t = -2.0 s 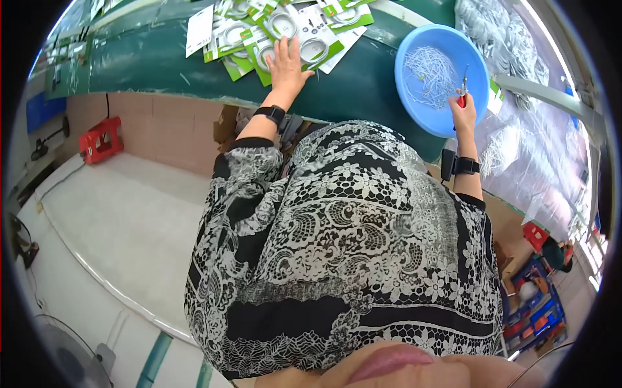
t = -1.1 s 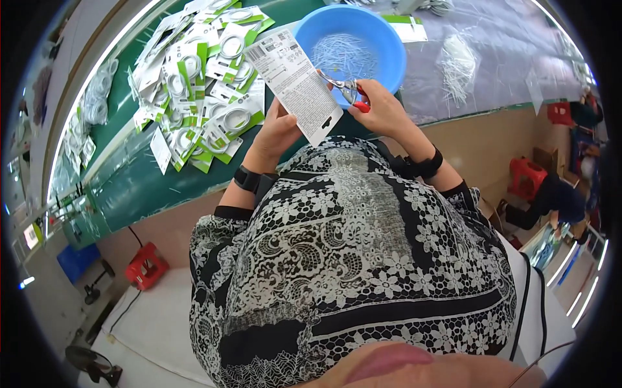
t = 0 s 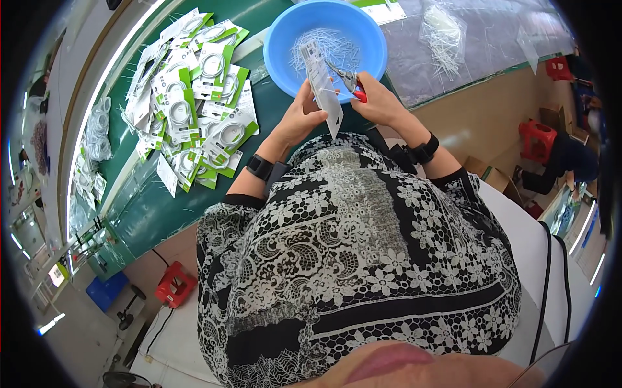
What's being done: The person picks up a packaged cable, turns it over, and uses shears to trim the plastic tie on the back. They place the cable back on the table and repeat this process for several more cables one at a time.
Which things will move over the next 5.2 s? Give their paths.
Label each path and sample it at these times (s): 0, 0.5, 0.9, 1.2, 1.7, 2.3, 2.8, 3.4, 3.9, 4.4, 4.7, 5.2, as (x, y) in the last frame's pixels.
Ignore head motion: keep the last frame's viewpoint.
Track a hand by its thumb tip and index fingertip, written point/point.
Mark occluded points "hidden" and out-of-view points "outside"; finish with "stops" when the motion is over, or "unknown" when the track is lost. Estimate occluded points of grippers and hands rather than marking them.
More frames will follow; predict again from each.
red-handled shears: (351, 82) (343, 88) (350, 93) (350, 97) (355, 107) (370, 85) (349, 79) (350, 79) (338, 63) (320, 49) (357, 28) (355, 40)
white cable on green-white card: (322, 85) (325, 88) (322, 80) (322, 80) (327, 80) (322, 77) (323, 77) (323, 78) (324, 86) (312, 96) (251, 116) hidden
left hand: (327, 113)/(325, 74) (331, 111)/(326, 75) (330, 99)/(320, 70) (330, 96)/(321, 68) (328, 94)/(310, 67) (320, 89)/(307, 68) (327, 92)/(309, 67) (327, 88)/(310, 68) (318, 96)/(311, 65) (305, 104)/(303, 74) (241, 134)/(232, 109) (214, 214)/(203, 220)
right hand: (353, 97)/(359, 85) (344, 100)/(349, 90) (349, 106)/(356, 97) (352, 109)/(357, 95) (350, 118)/(347, 111) (368, 96)/(372, 82) (360, 89)/(367, 76) (351, 92)/(359, 81) (342, 66)/(331, 50) (321, 59)/(318, 48) (350, 38)/(351, 28) (344, 49)/(347, 40)

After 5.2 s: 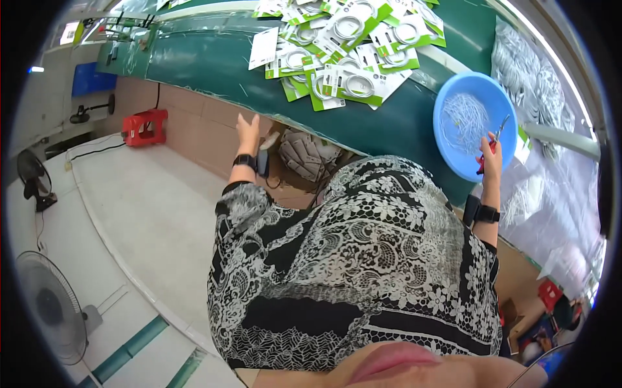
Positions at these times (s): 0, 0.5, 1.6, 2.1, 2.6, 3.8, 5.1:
red-handled shears: (493, 143) (497, 172) (465, 155) (474, 169) (463, 163) (461, 156) (497, 159)
white cable on green-white card: (263, 48) (265, 50) (469, 100) (488, 127) (479, 127) (473, 128) (479, 139)
left hand: (259, 116)/(243, 111) (252, 63)/(252, 69) (449, 124)/(459, 119) (469, 147)/(477, 143) (464, 148)/(471, 146) (453, 143)/(458, 141) (459, 129)/(459, 115)
right hand: (483, 139)/(488, 135) (489, 164)/(492, 159) (459, 167)/(482, 153) (467, 181)/(488, 172) (458, 175)/(470, 171) (454, 165)/(460, 167) (486, 155)/(484, 139)

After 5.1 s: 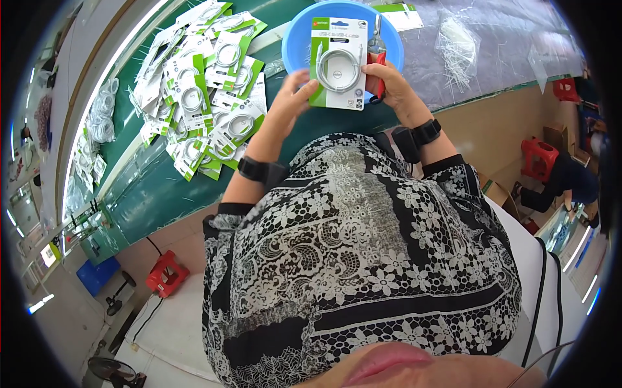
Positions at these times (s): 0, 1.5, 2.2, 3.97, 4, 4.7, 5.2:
red-handled shears: (376, 56) (339, 52) (390, 55) (351, 84) (351, 84) (354, 83) (347, 77)
white cable on green-white card: (338, 64) (302, 40) (182, 198) hidden hidden hidden hidden
white cable on green-white card: (236, 127) (236, 127) (236, 127) (307, 73) (308, 73) (316, 75) (324, 80)
left hand: (312, 79)/(305, 68) (313, 75)/(308, 57) (200, 200)/(192, 199) (304, 94)/(321, 69) (306, 94)/(321, 69) (322, 97)/(325, 70) (327, 100)/(332, 76)
right hand: (361, 66)/(350, 55) (327, 64)/(332, 55) (376, 54)/(382, 50) (351, 98)/(352, 80) (351, 99)/(351, 82) (351, 98)/(355, 84) (346, 91)/(354, 79)

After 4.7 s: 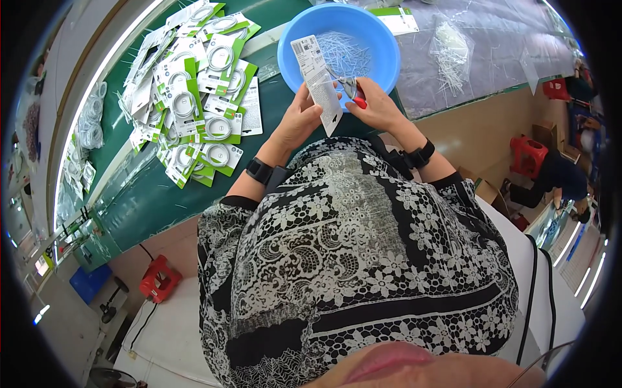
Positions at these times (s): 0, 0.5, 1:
red-handled shears: (351, 89) (345, 83) (353, 105)
right hand: (348, 105)/(352, 90) (343, 98)/(352, 85) (355, 117)/(358, 101)

